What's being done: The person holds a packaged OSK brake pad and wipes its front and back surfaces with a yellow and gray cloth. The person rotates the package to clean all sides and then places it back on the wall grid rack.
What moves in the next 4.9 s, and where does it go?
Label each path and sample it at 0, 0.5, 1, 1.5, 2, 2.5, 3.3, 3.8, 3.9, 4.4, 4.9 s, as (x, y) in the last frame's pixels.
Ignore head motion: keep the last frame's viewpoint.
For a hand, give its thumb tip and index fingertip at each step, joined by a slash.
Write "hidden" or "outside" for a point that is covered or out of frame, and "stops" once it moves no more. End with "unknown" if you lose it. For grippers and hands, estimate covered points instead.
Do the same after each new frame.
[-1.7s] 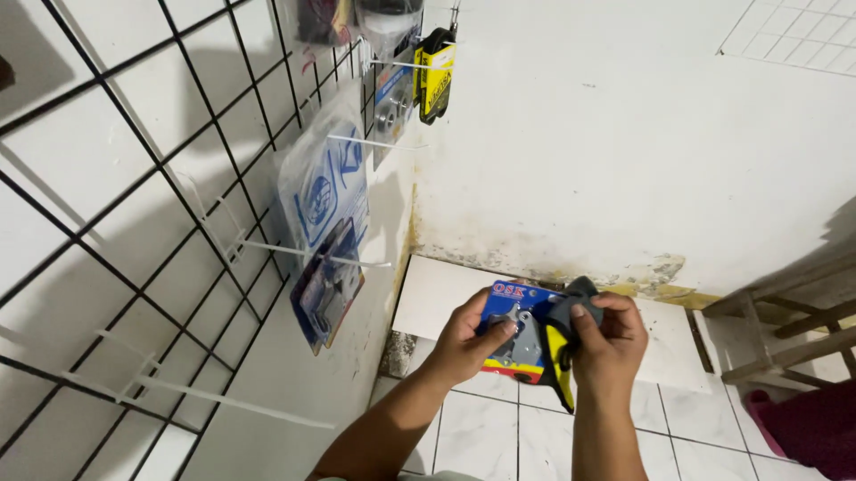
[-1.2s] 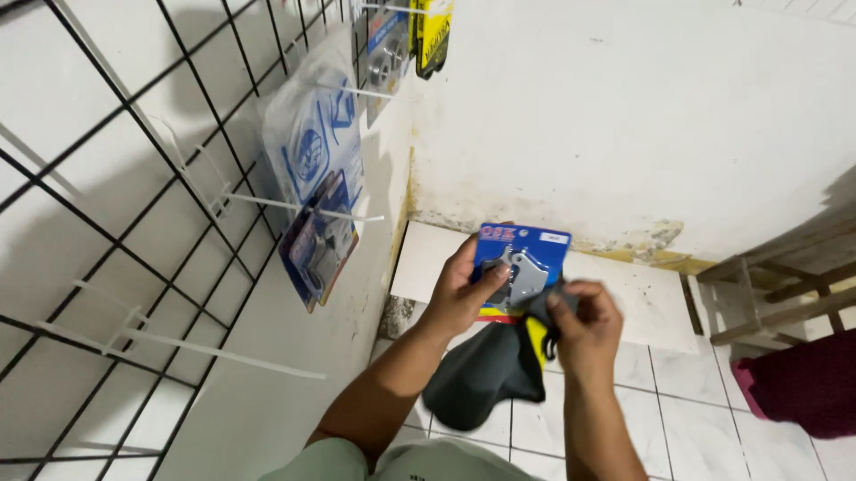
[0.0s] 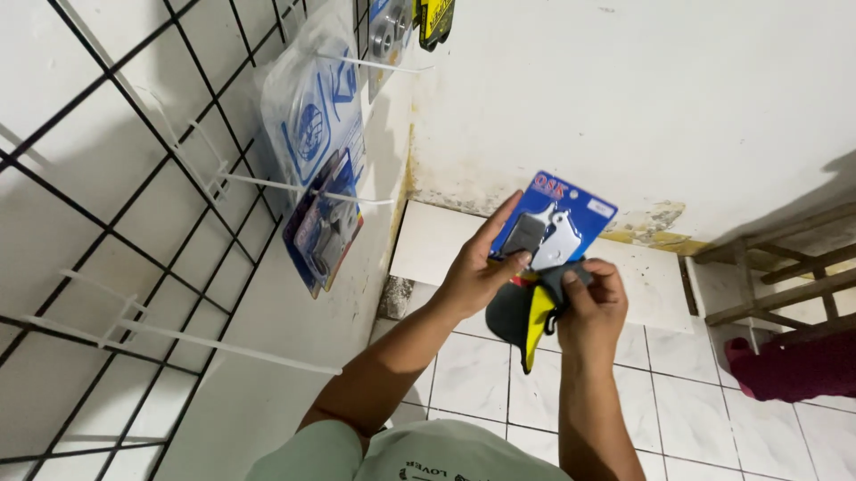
blue OSK brake pad package: (550, 230) (516, 217) (542, 265) (525, 220) (519, 240) (540, 246) (516, 212) (535, 252) (534, 252) (523, 250) (505, 238)
yellow and gray cloth: (532, 309) (510, 304) (576, 294) (505, 330) (551, 261) (532, 320) (521, 321) (538, 318) (548, 316) (547, 295) (528, 295)
left hand: (532, 257)/(521, 189) (501, 248)/(472, 188) (536, 291)/(518, 230) (512, 249)/(481, 190) (510, 266)/(484, 206) (525, 273)/(502, 214) (504, 244)/(459, 183) (523, 276)/(506, 217) (526, 285)/(520, 246) (512, 278)/(507, 256) (493, 259)/(482, 238)
right hand: (561, 274)/(583, 270) (537, 265)/(558, 262) (608, 245)/(636, 247) (542, 280)/(563, 276) (569, 218)/(596, 217) (572, 259)/(592, 255) (553, 291)/(582, 268) (587, 264)/(605, 240) (591, 263)/(610, 240) (586, 246)/(615, 217) (556, 251)/(582, 222)

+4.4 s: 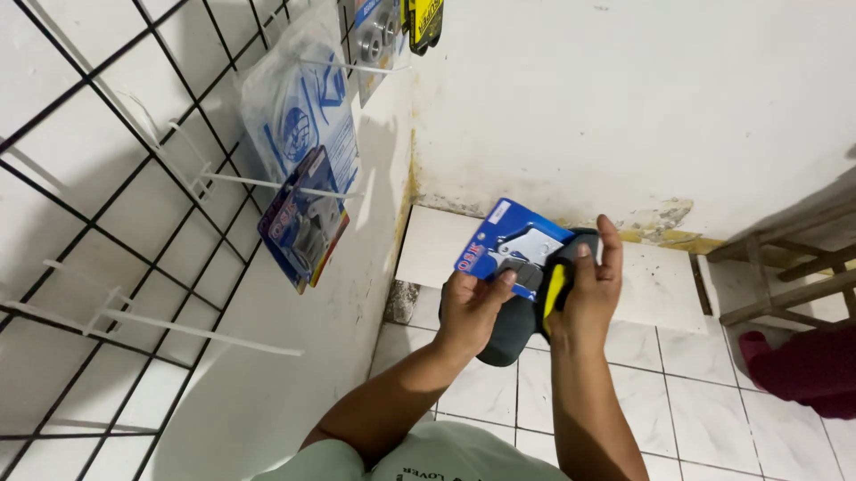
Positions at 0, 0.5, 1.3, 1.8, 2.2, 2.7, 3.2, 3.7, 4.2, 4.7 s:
blue OSK brake pad package: (518, 253) (499, 240) (488, 233) (494, 237) (488, 217) (491, 234) (503, 243) (499, 245) (489, 237) (497, 233)
yellow and gray cloth: (542, 297) (522, 297) (515, 281) (529, 270) (500, 291) (520, 274) (538, 262) (532, 274) (537, 277) (497, 297)
left hand: (507, 280)/(502, 258) (487, 261)/(477, 240) (474, 256)/(468, 236) (486, 260)/(479, 236) (474, 244)/(465, 226) (479, 258)/(474, 236) (494, 269)/(485, 246) (489, 270)/(483, 249) (474, 256)/(464, 235) (480, 259)/(468, 236)
right hand: (579, 247)/(608, 218) (549, 252)/(575, 224) (550, 227)/(575, 199) (565, 227)/(586, 196) (525, 256)/(536, 227) (542, 239)/(550, 213) (558, 222)/(572, 209) (551, 233)/(568, 219) (578, 236)/(578, 225) (523, 257)/(541, 243)

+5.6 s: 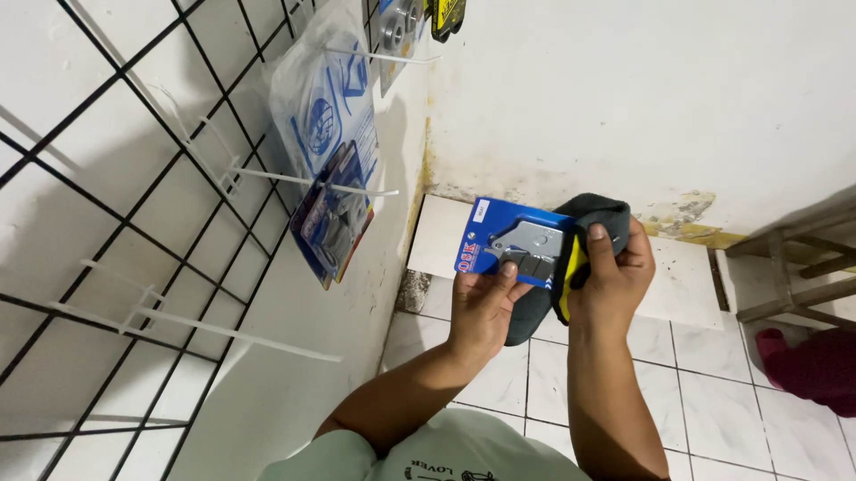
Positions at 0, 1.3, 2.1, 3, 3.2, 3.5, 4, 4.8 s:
blue OSK brake pad package: (526, 246) (516, 241) (533, 260) (513, 223) (524, 243) (522, 243) (526, 260) (528, 273)
yellow and gray cloth: (572, 259) (533, 292) (574, 292) (514, 294) (524, 298) (541, 285) (561, 266) (570, 266)
left hand: (512, 267)/(502, 240) (498, 264)/(488, 248) (501, 271)/(515, 245) (496, 237)/(498, 220) (504, 255)/(506, 245) (502, 256)/(505, 248) (513, 269)/(512, 264) (517, 282)/(517, 276)
right hand: (589, 222)/(604, 212) (550, 249)/(565, 242) (566, 249)/(575, 227) (533, 255)/(544, 236) (554, 245)/(567, 230) (553, 241)/(564, 235) (579, 229)/(587, 223) (572, 239)/(587, 225)

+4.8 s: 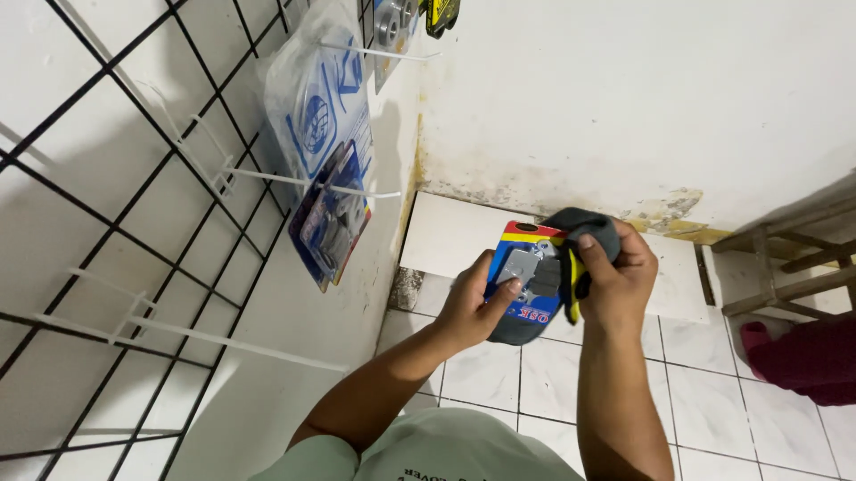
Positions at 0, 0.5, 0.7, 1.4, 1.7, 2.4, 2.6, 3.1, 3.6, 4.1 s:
blue OSK brake pad package: (530, 274) (526, 278) (532, 282) (530, 265) (520, 249) (532, 270) (527, 253) (517, 249) stops
yellow and gray cloth: (571, 267) (554, 285) (555, 287) (555, 274) (529, 298) (563, 281) (538, 300) (513, 311) stops
left hand: (518, 283)/(518, 277) (515, 287)/(514, 284) (520, 292)/(522, 284) (509, 276)/(510, 272) (501, 263)/(500, 259) (511, 283)/(512, 275) (506, 269)/(507, 260) (508, 265)/(506, 255) (506, 267)/(505, 257) (509, 265)/(498, 280)
right hand: (573, 240)/(589, 226) (559, 251)/(563, 220) (553, 243)/(570, 221) (594, 246)/(590, 221) (551, 256)/(557, 239) (580, 244)/(593, 229) (555, 257)/(568, 243) (531, 270)/(552, 253) (536, 267)/(550, 252) (530, 273)/(555, 243)

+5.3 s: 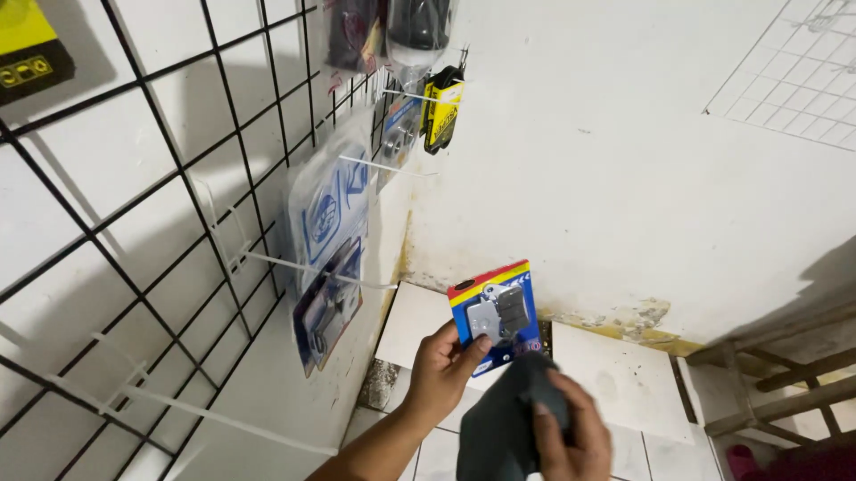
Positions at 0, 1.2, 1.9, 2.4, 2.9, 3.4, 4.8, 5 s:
blue OSK brake pad package: (496, 318) (497, 327) (511, 348) (502, 347) (500, 348) (500, 351) (478, 352) (470, 344)
yellow and gray cloth: (512, 421) (491, 406) (498, 410) (486, 401) (488, 401) (487, 409) (484, 438) (494, 440)
left hand: (488, 343)/(492, 335) (486, 356)/(488, 344) (489, 382)/(497, 370) (481, 377)/(487, 362) (483, 378)/(488, 365) (479, 383)/(487, 370) (461, 375)/(465, 372) (455, 370)/(459, 362)
right hand: (540, 415)/(551, 379) (513, 395)/(516, 370) (519, 386)/(528, 356) (509, 398)/(517, 366) (509, 395)/(517, 363) (505, 398)/(514, 366) (525, 438)/(509, 397) (525, 434)/(508, 395)

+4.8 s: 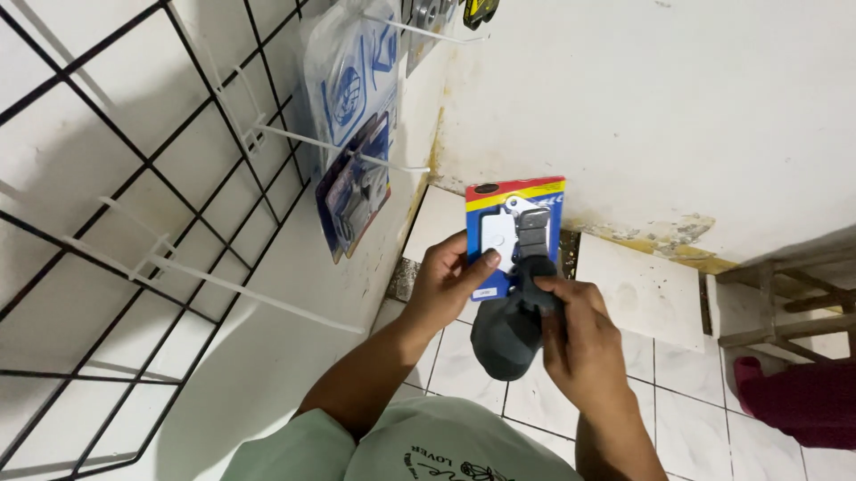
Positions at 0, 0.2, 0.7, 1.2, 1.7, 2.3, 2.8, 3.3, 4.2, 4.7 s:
blue OSK brake pad package: (515, 238) (507, 230) (505, 223) (500, 225) (484, 242) (489, 213) (492, 212) (487, 216) (496, 230) (492, 223)
yellow and gray cloth: (512, 321) (522, 323) (494, 305) (516, 303) (528, 272) (494, 300) (503, 289) (496, 290) (516, 283) (524, 279)
left hand: (495, 260)/(499, 257) (489, 254)/(493, 247) (484, 239)/(491, 226) (500, 241)/(495, 234) (479, 266)/(485, 257) (491, 239)/(479, 210) (489, 243)/(481, 213) (484, 244)/(477, 215) (493, 262)/(488, 232) (486, 256)/(481, 227)
right hand: (554, 323)/(544, 284) (555, 320)/(542, 283) (505, 318)/(499, 299) (533, 293)/(525, 268) (535, 296)/(517, 278) (519, 314)/(492, 294) (527, 304)/(504, 282) (512, 307)/(494, 286) (535, 281)/(520, 261) (546, 287)/(527, 265)

